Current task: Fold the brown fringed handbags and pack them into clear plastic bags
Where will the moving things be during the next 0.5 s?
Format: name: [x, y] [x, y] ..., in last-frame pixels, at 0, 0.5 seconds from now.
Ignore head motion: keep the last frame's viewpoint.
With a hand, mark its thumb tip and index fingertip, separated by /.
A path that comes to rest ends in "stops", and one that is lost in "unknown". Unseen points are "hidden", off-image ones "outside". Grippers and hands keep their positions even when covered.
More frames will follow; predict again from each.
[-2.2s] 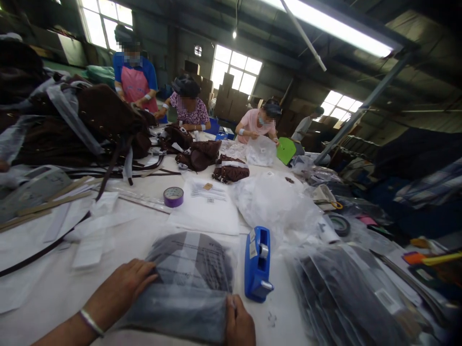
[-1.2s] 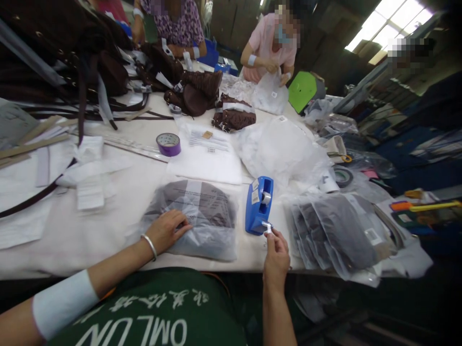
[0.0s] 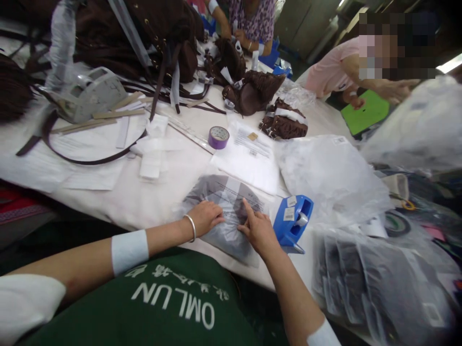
left hand: [225, 221]/[219, 219] [209, 216]/[206, 213]
right hand: [243, 224]/[246, 198] [257, 213]/[255, 207]

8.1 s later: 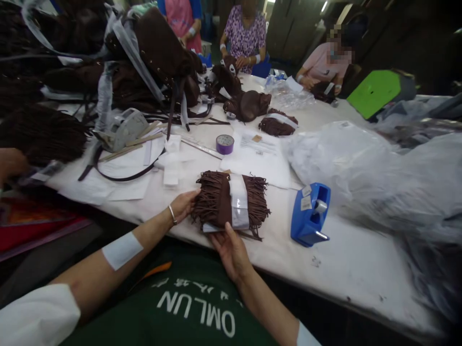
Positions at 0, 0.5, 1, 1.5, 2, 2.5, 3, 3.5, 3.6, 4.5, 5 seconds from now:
left hand: [202, 192]/[205, 193] [213, 227]/[224, 219] [217, 217]/[221, 209] [220, 216]/[221, 206] [222, 211]/[221, 203] [222, 211]/[221, 203] [223, 206]/[221, 202] [224, 203]/[220, 200] [221, 203]/[219, 200] [193, 223]/[211, 221] [220, 239]/[228, 229]
right hand: [228, 228]/[223, 222] [243, 232]/[237, 219] [254, 225]/[245, 212] [267, 215]/[259, 205] [251, 213]/[249, 211] [252, 210]/[250, 212] [255, 212]/[251, 206] [257, 212]/[253, 204] [256, 212]/[253, 204] [258, 224]/[252, 215] [259, 221]/[263, 206]

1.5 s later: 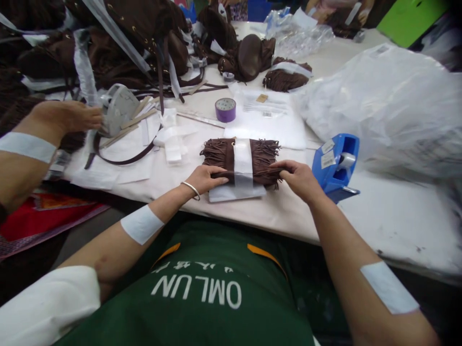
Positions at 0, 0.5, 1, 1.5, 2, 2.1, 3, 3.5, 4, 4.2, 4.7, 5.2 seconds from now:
brown fringed handbag with white band: [240, 163] [242, 163] [241, 163] [241, 162] [243, 162] [241, 162] [241, 168] [240, 170] [242, 168] [242, 168] [237, 166] [242, 174]
left hand: [229, 182]/[228, 173] [230, 177]/[228, 171] [230, 177]/[229, 170] [231, 171]/[228, 170] [231, 169]/[227, 168] [228, 168]/[226, 168] [202, 192]/[220, 188] [232, 205]/[239, 195] [226, 197]/[235, 193] [226, 198]/[234, 193] [223, 198]/[233, 192] [212, 189]/[222, 186]
right hand: [282, 175]/[272, 167] [263, 176]/[261, 175] [264, 172]/[262, 176] [267, 176]/[263, 170] [269, 174]/[264, 167] [269, 174]/[264, 167] [272, 187]/[265, 179] [272, 184]/[275, 168] [279, 193]/[275, 177] [277, 192]/[275, 173] [254, 166]/[249, 156] [251, 149]/[255, 156]

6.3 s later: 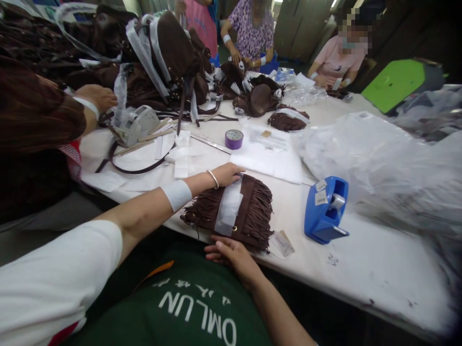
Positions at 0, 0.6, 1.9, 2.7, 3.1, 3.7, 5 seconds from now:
brown fringed handbag with white band: [231, 209] [231, 203] [233, 209] [229, 211] [231, 206] [231, 195] [232, 197]
left hand: [239, 179]/[245, 172] [226, 208]/[229, 207] [227, 206]/[231, 193] [235, 172]/[235, 173] [238, 173]/[236, 173] [232, 168]/[234, 170] [226, 176]/[231, 173]
right hand: [217, 244]/[209, 245] [243, 212]/[242, 207] [239, 195]/[238, 193] [251, 179]/[249, 178] [250, 180]/[249, 182] [250, 195]/[244, 186] [251, 175]/[244, 171]

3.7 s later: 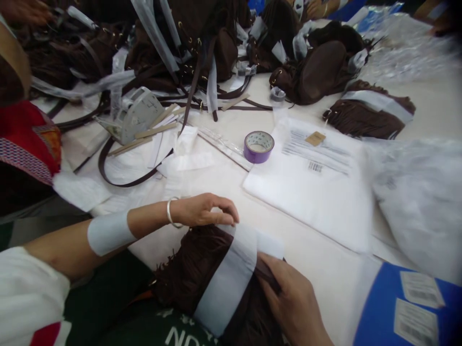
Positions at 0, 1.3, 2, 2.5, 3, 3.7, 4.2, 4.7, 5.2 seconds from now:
brown fringed handbag with white band: [224, 284] [225, 282] [230, 287] [227, 296] [228, 294] [234, 283] [230, 293] [233, 285] [227, 287]
left hand: [236, 227]/[241, 225] [228, 223]/[239, 218] [234, 245]/[238, 232] [239, 264]/[234, 263] [244, 267]/[242, 266] [247, 247]/[247, 246] [247, 245]/[248, 231] [246, 243]/[249, 224] [246, 301]/[261, 278]
right hand: [262, 274]/[255, 256] [271, 238]/[260, 228] [274, 253]/[273, 233] [251, 272]/[247, 262] [247, 268]/[241, 261] [244, 283]/[237, 279] [269, 275]/[258, 248] [258, 227]/[255, 219] [267, 232]/[262, 219]

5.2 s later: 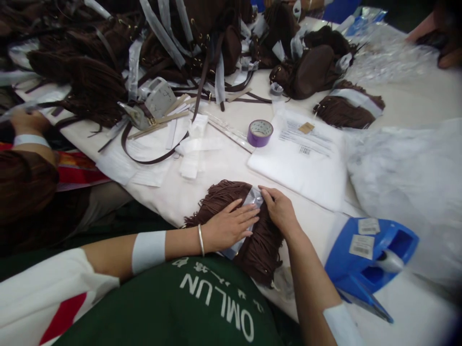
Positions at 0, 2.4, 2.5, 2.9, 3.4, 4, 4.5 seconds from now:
brown fringed handbag with white band: [238, 229] [242, 211] [246, 226] [238, 225] stops
left hand: [253, 233]/[263, 220] [224, 210]/[233, 201] [218, 206]/[229, 197] [238, 247]/[254, 230] [253, 275]/[267, 266] [270, 300]/[280, 280] [288, 298]/[283, 289]

